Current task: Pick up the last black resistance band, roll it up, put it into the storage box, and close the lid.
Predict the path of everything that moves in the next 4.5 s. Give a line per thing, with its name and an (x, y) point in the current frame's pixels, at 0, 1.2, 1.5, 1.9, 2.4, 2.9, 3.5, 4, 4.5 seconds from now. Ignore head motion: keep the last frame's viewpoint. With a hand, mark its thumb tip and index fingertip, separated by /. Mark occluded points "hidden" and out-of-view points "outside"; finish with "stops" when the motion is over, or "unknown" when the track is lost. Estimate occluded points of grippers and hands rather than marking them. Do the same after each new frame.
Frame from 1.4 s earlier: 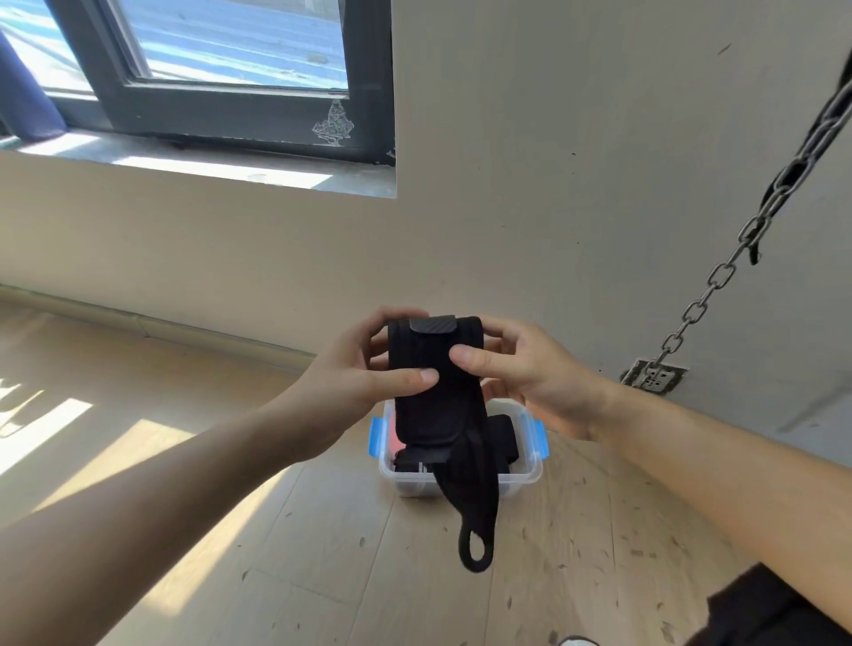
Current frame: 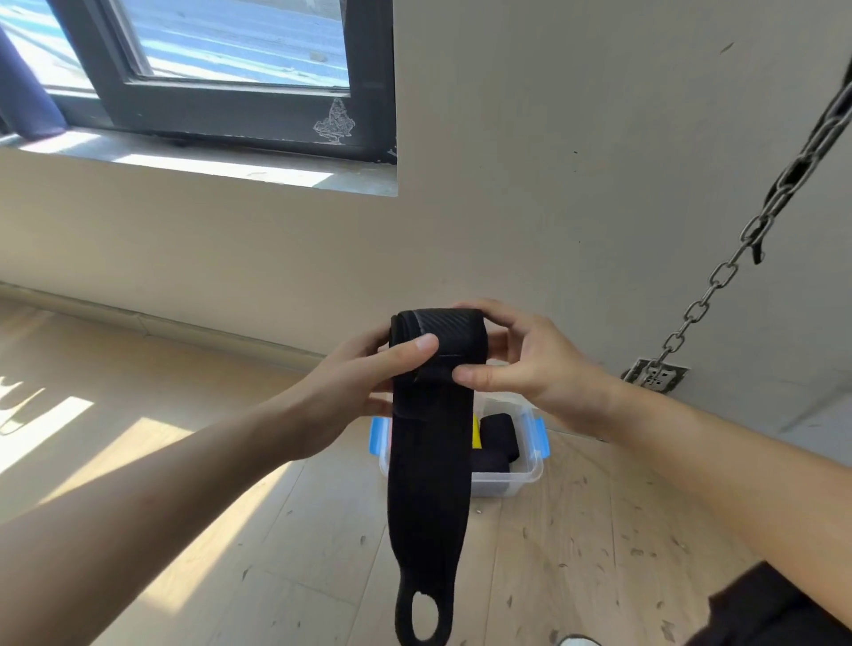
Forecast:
black resistance band: (437, 366) (430, 357) (431, 352) (435, 348) (433, 350) (439, 353) (434, 356) (456, 364) (479, 394)
left hand: (432, 344)/(451, 333) (427, 346)/(432, 323) (425, 364)/(424, 309) (432, 384)/(425, 306) (432, 358)/(429, 329) (430, 395)/(426, 312) (425, 346)/(427, 326) (445, 374)/(420, 359) (460, 400)/(450, 391)
right hand: (454, 374)/(443, 321) (446, 377)/(442, 311) (458, 339)/(428, 335) (453, 347)/(434, 328) (444, 392)/(438, 319) (457, 343)/(433, 339) (452, 373)/(437, 319) (463, 358)/(464, 319) (477, 396)/(486, 370)

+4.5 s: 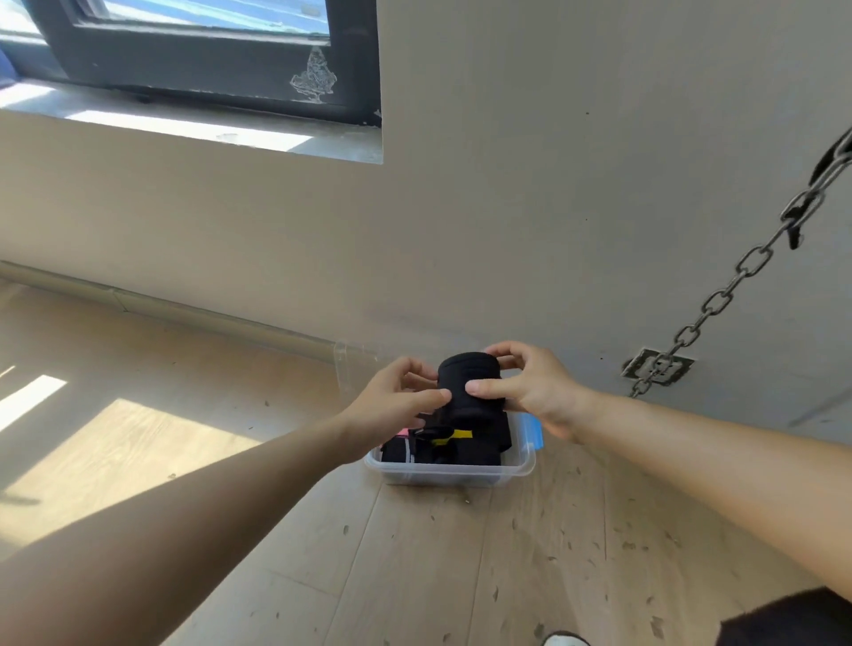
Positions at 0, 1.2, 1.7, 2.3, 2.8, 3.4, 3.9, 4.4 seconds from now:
black resistance band: (470, 385) (478, 414) (478, 422) stops
clear plastic lid with blue handle: (406, 366) (406, 366) (409, 364) (417, 354) (445, 409) (448, 429) stops
left hand: (448, 395)/(437, 384) (392, 472)/(387, 466) (393, 470)/(390, 465) (387, 458)/(379, 458) (411, 445)/(404, 421) (418, 472)/(428, 442) (421, 476)/(430, 442) (377, 430)/(347, 404)
right hand: (467, 390)/(478, 361) (477, 395)/(479, 388) (453, 364)/(452, 337) (483, 347)/(482, 342) (504, 442)/(497, 427) (518, 433)/(527, 408) (518, 438)/(531, 423) (520, 438)/(529, 423)

